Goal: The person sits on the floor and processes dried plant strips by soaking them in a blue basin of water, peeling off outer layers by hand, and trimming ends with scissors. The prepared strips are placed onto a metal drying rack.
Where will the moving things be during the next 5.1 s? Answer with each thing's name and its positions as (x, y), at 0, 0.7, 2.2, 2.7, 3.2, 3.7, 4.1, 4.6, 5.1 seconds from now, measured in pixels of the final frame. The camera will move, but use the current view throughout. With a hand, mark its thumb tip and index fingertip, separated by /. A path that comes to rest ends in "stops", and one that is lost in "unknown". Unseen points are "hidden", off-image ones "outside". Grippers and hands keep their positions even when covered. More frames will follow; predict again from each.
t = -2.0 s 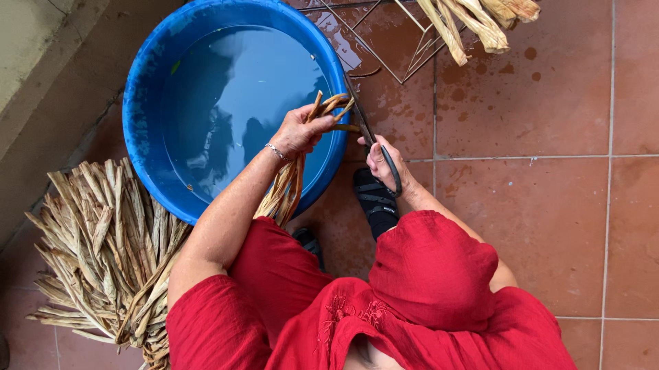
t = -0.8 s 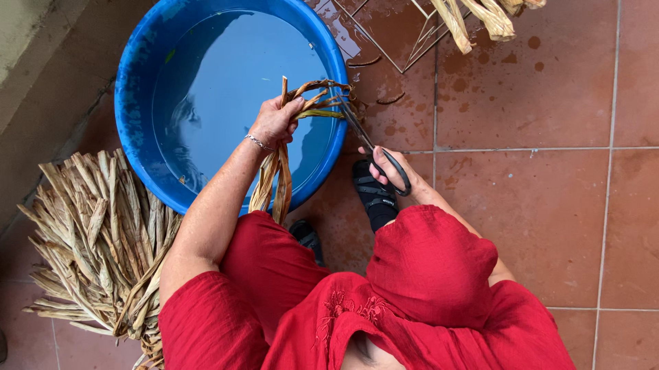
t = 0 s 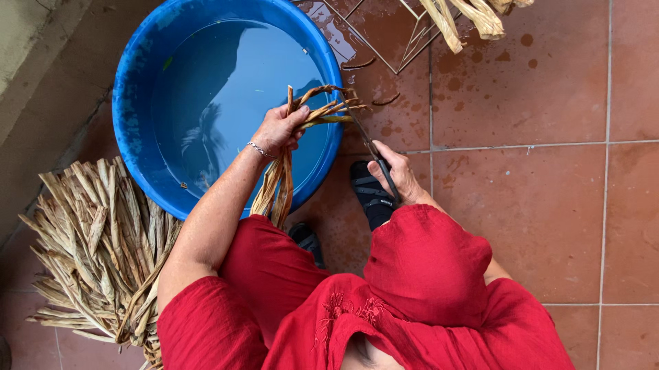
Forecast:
black-handled scissors: (375, 152) (391, 150) (369, 151) (366, 146) (369, 148) (382, 156) (385, 155) (367, 146) (390, 127)
small bunch of wet plant strips: (280, 162) (280, 163) (286, 166) (289, 170) (294, 171) (283, 163) (282, 164) (280, 167) (264, 166)
left hand: (307, 107)/(304, 119) (304, 105)/(312, 104) (311, 111)/(310, 110) (319, 112)/(321, 113) (321, 110)/(324, 122) (310, 108)/(312, 110) (304, 105)/(309, 99) (310, 114)/(318, 113) (305, 134)/(301, 124)
right hand: (367, 163)/(372, 141) (398, 153)/(379, 149) (379, 163)/(362, 149) (365, 157)/(362, 135) (370, 153)/(363, 147) (393, 155)/(368, 153) (392, 153)/(369, 153) (379, 138)/(352, 148) (400, 127)/(378, 132)

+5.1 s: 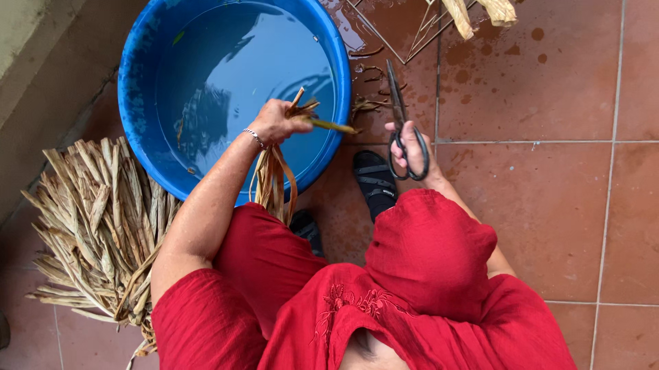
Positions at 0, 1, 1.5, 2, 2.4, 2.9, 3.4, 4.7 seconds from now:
black-handled scissors: (401, 123) (378, 122) (409, 122) hidden hidden hidden (423, 97) (423, 97)
small bunch of wet plant strips: (272, 154) (263, 155) (235, 153) (212, 137) (250, 47) (300, 32) outside hidden
left hand: (314, 124)/(311, 115) (277, 102)/(280, 102) (225, 98)/(225, 95) (167, 68)/(179, 59) outside outside unknown
right hand: (411, 123)/(387, 127) (399, 116)/(365, 129) (398, 136)/(413, 123) (358, 144)/(348, 91) (329, 141)/(311, 111) (397, 117)/(392, 91) outside (417, 5)/outside

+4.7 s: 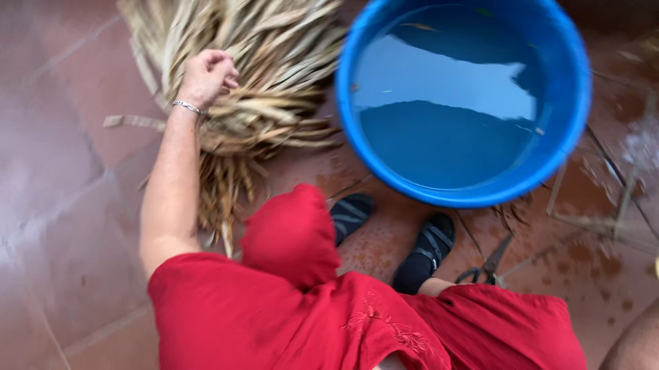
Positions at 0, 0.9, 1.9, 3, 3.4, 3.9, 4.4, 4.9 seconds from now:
large tied bundle of dried plant strips: (252, 87) (239, 119) (267, 75) (457, 58) (453, 65) stops
left hand: (231, 64)/(233, 59) (188, 142)/(185, 126) (282, 64)/(287, 52) (412, 133)/(422, 113) (424, 77)/(426, 35) (413, 75)/(426, 58) (418, 66)/(417, 52) (393, 57)/(407, 40)
right hand: (558, 199)/(571, 193) (457, 143)/(460, 122) (296, 103)/(304, 29) (492, 78)/(486, 70) (476, 100)/(479, 81) (482, 100)/(481, 88) (486, 94)/(476, 76) (471, 90)/(466, 78)

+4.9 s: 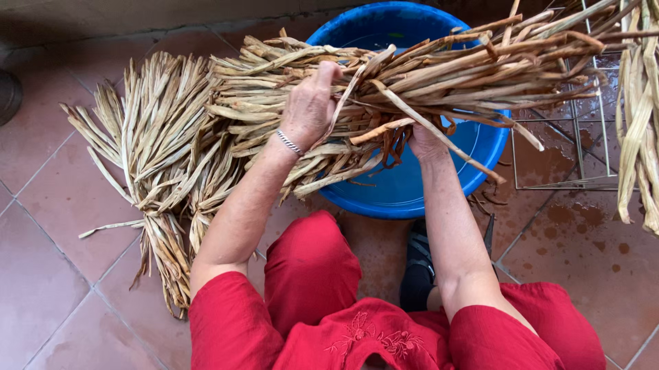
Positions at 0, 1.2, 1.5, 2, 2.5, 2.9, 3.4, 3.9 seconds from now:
large tied bundle of dried plant strips: (381, 90) (376, 103) (373, 102) (374, 94) (349, 77) (271, 77) (224, 66) (252, 48)
left hand: (328, 97)/(335, 81) (328, 151)/(324, 144) (314, 86)/(303, 83) (345, 122)/(332, 90) (362, 108)/(325, 37) (276, 57)/(239, 13) (227, 80)/(208, 73) (278, 91)/(272, 94)
right hand: (407, 105)/(402, 96) (402, 109)/(402, 99) (400, 113)/(402, 101) (402, 108)/(401, 99) (377, 98)/(360, 87) (331, 66)/(323, 43) (471, 29)/(455, 33) unknown

